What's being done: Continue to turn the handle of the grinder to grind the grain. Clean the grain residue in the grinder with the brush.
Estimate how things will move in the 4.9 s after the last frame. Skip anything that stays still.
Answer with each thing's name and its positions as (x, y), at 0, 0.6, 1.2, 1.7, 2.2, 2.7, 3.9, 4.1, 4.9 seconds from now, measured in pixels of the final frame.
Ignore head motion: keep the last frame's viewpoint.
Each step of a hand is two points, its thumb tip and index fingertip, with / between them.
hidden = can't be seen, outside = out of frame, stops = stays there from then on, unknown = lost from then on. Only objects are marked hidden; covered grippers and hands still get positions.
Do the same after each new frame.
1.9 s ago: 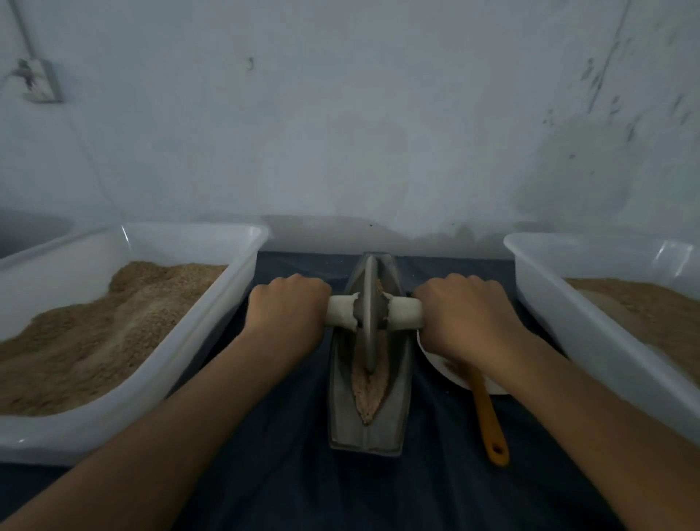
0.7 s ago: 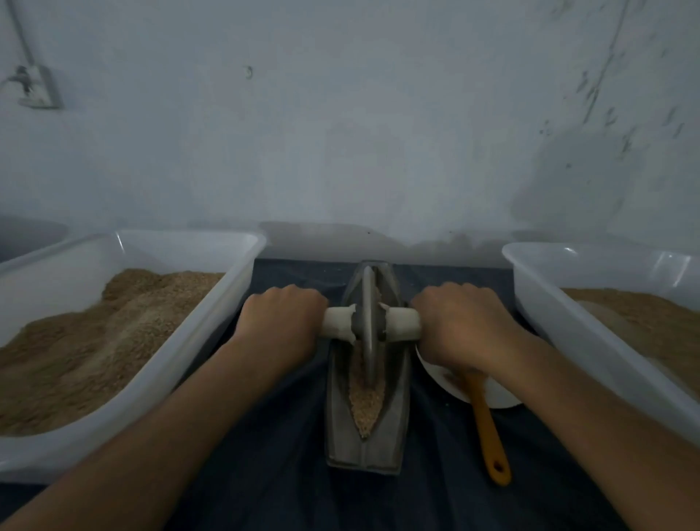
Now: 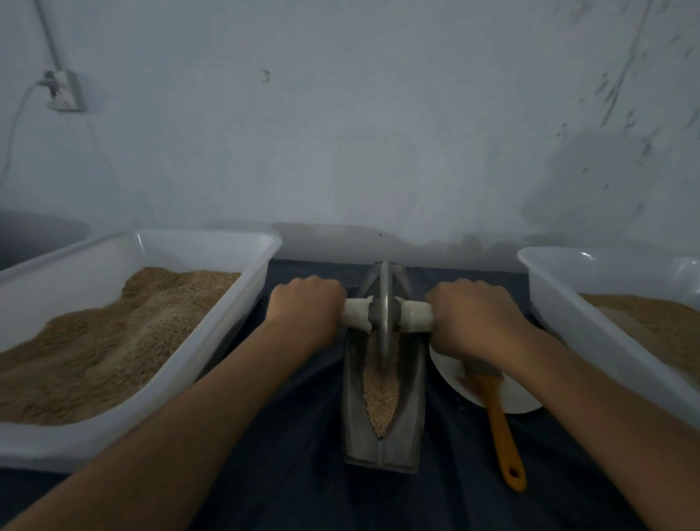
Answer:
metal grinding wheel with white-wrapped handles: (385, 313) (388, 295) (390, 295) (384, 341) (382, 320) (390, 306) (382, 294) stops
orange-handled brush: (493, 407) (493, 407) (493, 407) (493, 407) (493, 407) (493, 407) (475, 369) (476, 314) (406, 342)
left hand: (329, 314)/(333, 304) (334, 295)/(338, 288) (335, 294)/(339, 288) (319, 343)/(327, 336) (336, 322)/(337, 313) (339, 301)/(342, 298) (333, 312)/(336, 306) (337, 314)/(339, 306) (339, 315)/(338, 306)
right hand: (434, 331)/(436, 319) (426, 312)/(430, 297) (427, 316)/(431, 300) (444, 357)/(448, 346) (434, 330)/(435, 320) (427, 319)/(433, 308) (485, 381)/(474, 374) (488, 295)/(487, 301) (404, 284)/(422, 309)

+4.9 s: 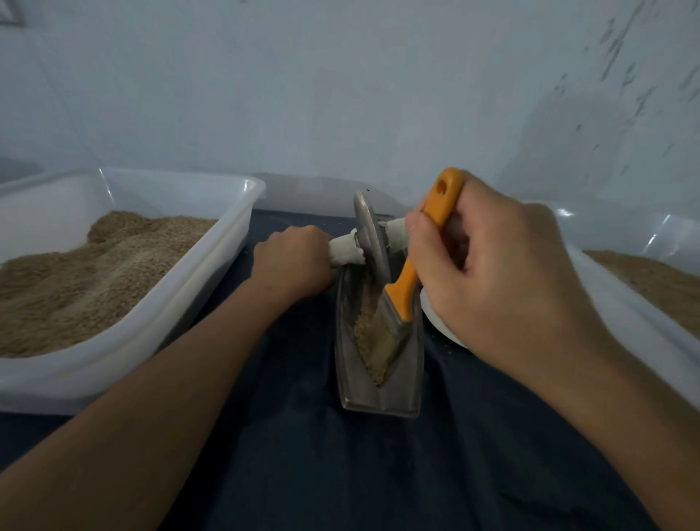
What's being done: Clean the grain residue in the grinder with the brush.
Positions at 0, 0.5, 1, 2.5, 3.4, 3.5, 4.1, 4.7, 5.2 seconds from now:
metal grinding wheel with white-wrapped handles: (371, 240) (371, 240) (370, 240) (360, 220) (350, 209) (347, 207) stops
orange-handled brush: (411, 274) (424, 264) (405, 261) (447, 234) (407, 226) (406, 240) (406, 230) (403, 233) (418, 241)
left hand: (328, 264)/(327, 255) (325, 264)/(326, 256) (329, 265)/(329, 254) (328, 261)/(326, 259) (335, 255)/(332, 245) (332, 255)/(331, 244) (326, 256)/(324, 253) (326, 254)/(323, 240) (330, 255)/(324, 253)
right hand: (411, 213)/(428, 242) (444, 184)/(451, 218) (416, 199)/(434, 229) (473, 192)/(477, 211) (417, 209)/(422, 222) (418, 217)/(424, 234) (417, 205)/(424, 221) (409, 215)/(412, 228) (430, 232)/(426, 235)

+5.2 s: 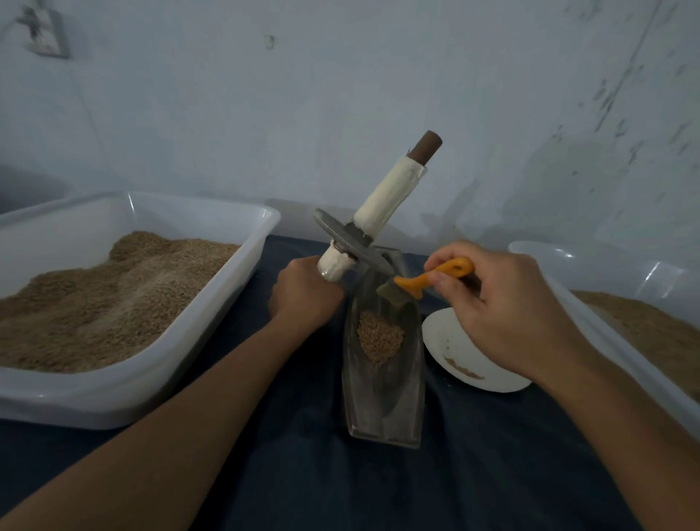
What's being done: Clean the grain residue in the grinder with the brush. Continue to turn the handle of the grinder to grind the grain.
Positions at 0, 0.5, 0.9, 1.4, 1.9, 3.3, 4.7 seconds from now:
metal grinding wheel with white-wrapped handles: (352, 240) (349, 240) (350, 241) (352, 243) (354, 245) (352, 245) (377, 288)
orange-handled brush: (422, 281) (414, 299) (411, 309) (422, 302) (413, 303) (483, 285) (495, 385)
left hand: (338, 285)/(333, 283) (335, 288)/(329, 285) (334, 289)/(329, 285) (335, 290)/(331, 287) (342, 285)/(334, 285) (329, 282)/(329, 269) (324, 302)/(329, 295)
right hand: (433, 273)/(429, 276) (435, 298)/(425, 296) (432, 305)/(423, 305) (442, 295)/(433, 298) (427, 292)/(422, 294) (515, 291)/(498, 286) (436, 307)/(433, 296)

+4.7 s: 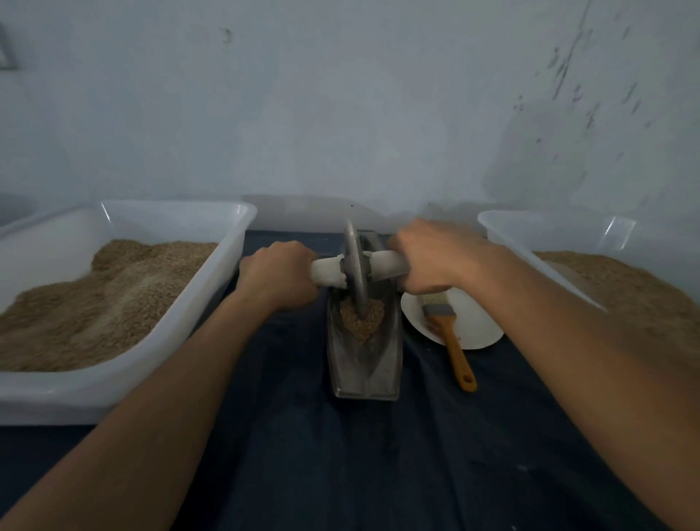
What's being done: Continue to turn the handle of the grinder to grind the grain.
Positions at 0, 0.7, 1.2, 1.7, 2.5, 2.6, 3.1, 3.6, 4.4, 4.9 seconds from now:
metal grinding wheel with white-wrapped handles: (355, 268) (362, 258) (361, 271) (362, 294) (360, 286) (361, 267) (363, 295) (365, 279) (362, 295) (365, 291)
left hand: (307, 286)/(311, 279) (311, 270)/(314, 255) (306, 281)/(313, 266) (299, 307)/(311, 287) (300, 301)/(309, 286) (307, 279)/(312, 264) (304, 300)/(314, 287) (311, 281)/(319, 269) (315, 311)/(315, 297) (310, 294)/(317, 282)
right hand: (412, 280)/(408, 270) (398, 271)/(396, 256) (404, 282)/(405, 268) (420, 311)/(421, 291) (416, 297)/(415, 283) (400, 273)/(400, 261) (422, 309)/(425, 291) (407, 289)/(406, 276) (416, 307)/(416, 293) (419, 305)/(418, 289)

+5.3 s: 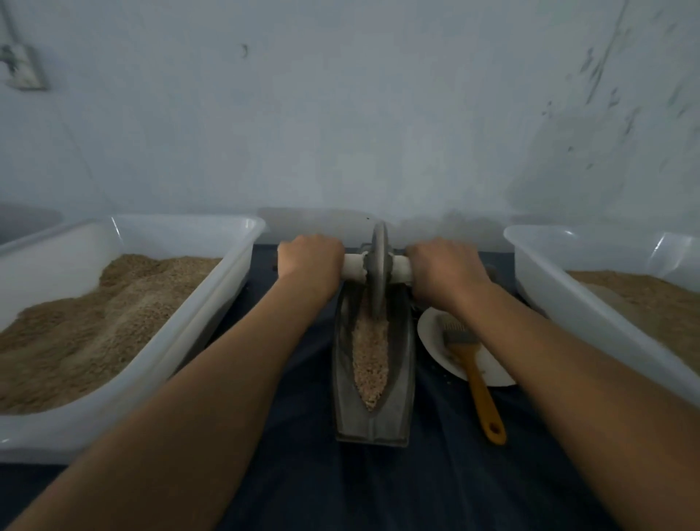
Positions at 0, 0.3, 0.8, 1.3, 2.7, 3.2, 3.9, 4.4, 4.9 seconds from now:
metal grinding wheel with white-wrapped handles: (378, 267) (373, 319) (376, 296) (379, 275) (374, 313) (382, 286) (367, 314) (369, 295) (375, 280)
left hand: (322, 267)/(327, 257) (313, 328)/(318, 312) (317, 298)/(325, 286) (326, 274)/(330, 265) (313, 321)/(320, 311) (328, 287)/(332, 275) (310, 332)/(324, 317) (321, 305)/(330, 294) (323, 291)/(326, 276)
right hand: (411, 280)/(409, 264) (433, 336)/(430, 318) (420, 303)/(418, 291) (415, 291)/(410, 276) (429, 326)/(425, 311) (421, 296)/(420, 284) (421, 324)/(418, 310) (417, 305)/(414, 293) (414, 292)/(405, 276)

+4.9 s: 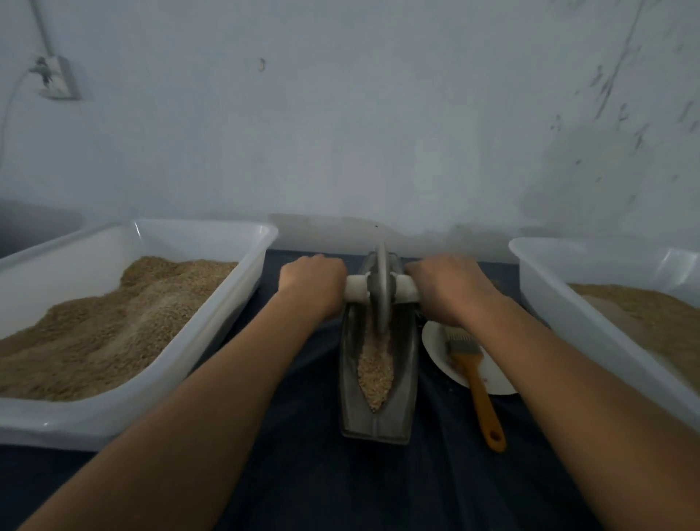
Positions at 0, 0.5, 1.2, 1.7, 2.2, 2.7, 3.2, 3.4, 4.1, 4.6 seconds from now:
metal grinding wheel with white-wrapped handles: (382, 288) (384, 278) (388, 291) (387, 271) (380, 284) (380, 311) (382, 311) (379, 297) (379, 284) (379, 314)
left hand: (332, 297)/(335, 282) (336, 279)/(340, 268) (335, 284)/(340, 276) (333, 267)/(340, 259) (327, 289)/(334, 275) (323, 324)/(326, 308) (321, 323)/(320, 313) (324, 313)/(326, 301) (330, 304)/(328, 292) (321, 323)/(330, 309)
right hand: (419, 300)/(412, 285) (422, 293)/(416, 278) (423, 308)/(418, 295) (419, 298)/(420, 280) (425, 301)/(427, 293) (438, 335)/(434, 323) (432, 337)/(433, 325) (428, 315)/(432, 306) (427, 295)/(427, 286) (439, 341)/(440, 333)

